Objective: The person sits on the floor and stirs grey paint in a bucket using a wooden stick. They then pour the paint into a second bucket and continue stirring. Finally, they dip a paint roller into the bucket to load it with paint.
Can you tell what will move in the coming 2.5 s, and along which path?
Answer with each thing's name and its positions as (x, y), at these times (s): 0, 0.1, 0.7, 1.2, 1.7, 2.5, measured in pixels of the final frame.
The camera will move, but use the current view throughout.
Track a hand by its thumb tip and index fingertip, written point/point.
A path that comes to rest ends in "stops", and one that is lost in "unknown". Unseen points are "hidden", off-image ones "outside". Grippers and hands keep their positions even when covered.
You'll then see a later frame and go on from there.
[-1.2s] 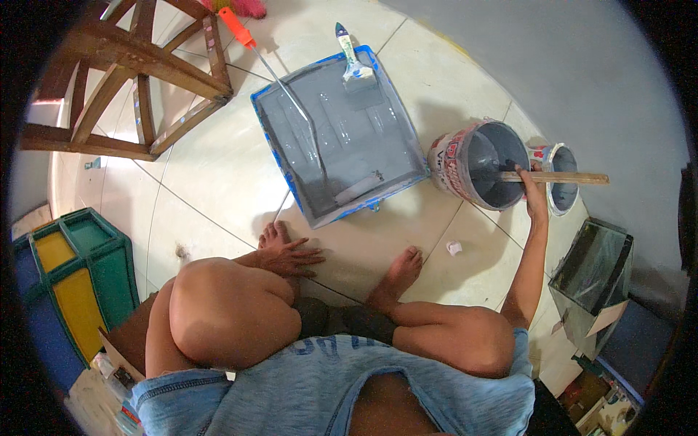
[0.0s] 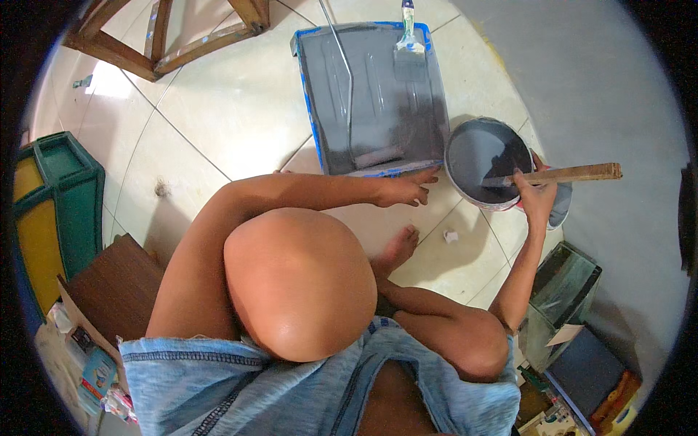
left hand: (430, 206)/(438, 171) (435, 209)/(446, 172) (437, 211)/(448, 179) stops

